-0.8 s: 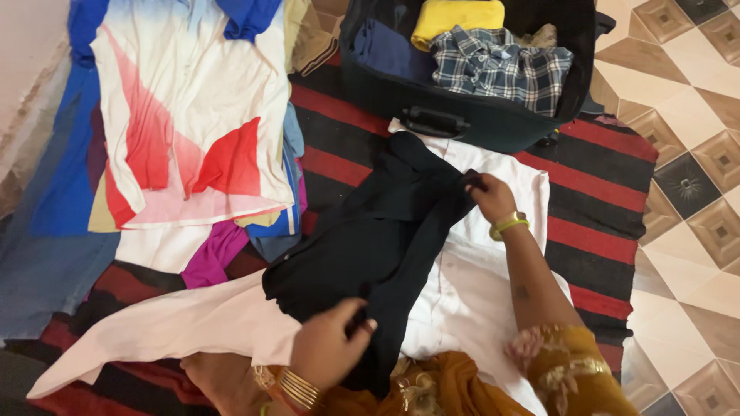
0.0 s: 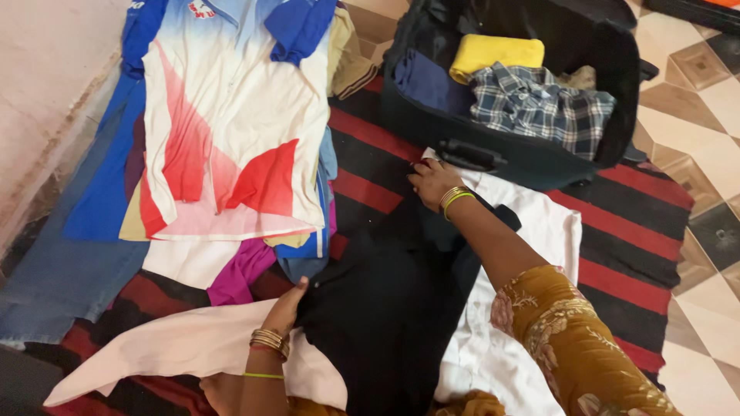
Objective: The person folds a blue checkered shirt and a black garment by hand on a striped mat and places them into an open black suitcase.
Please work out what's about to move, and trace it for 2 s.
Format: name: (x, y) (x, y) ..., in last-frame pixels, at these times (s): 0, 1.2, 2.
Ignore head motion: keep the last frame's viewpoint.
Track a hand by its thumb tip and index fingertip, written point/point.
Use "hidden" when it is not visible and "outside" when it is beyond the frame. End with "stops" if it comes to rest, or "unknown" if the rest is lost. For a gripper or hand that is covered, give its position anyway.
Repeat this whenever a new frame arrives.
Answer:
black garment: (387, 295) (394, 290) (421, 287)
left hand: (303, 279)/(311, 286) (313, 271)/(308, 262) (351, 322)/(368, 309)
right hand: (419, 189)/(414, 179) (444, 181)/(438, 175) (513, 186)/(509, 183)

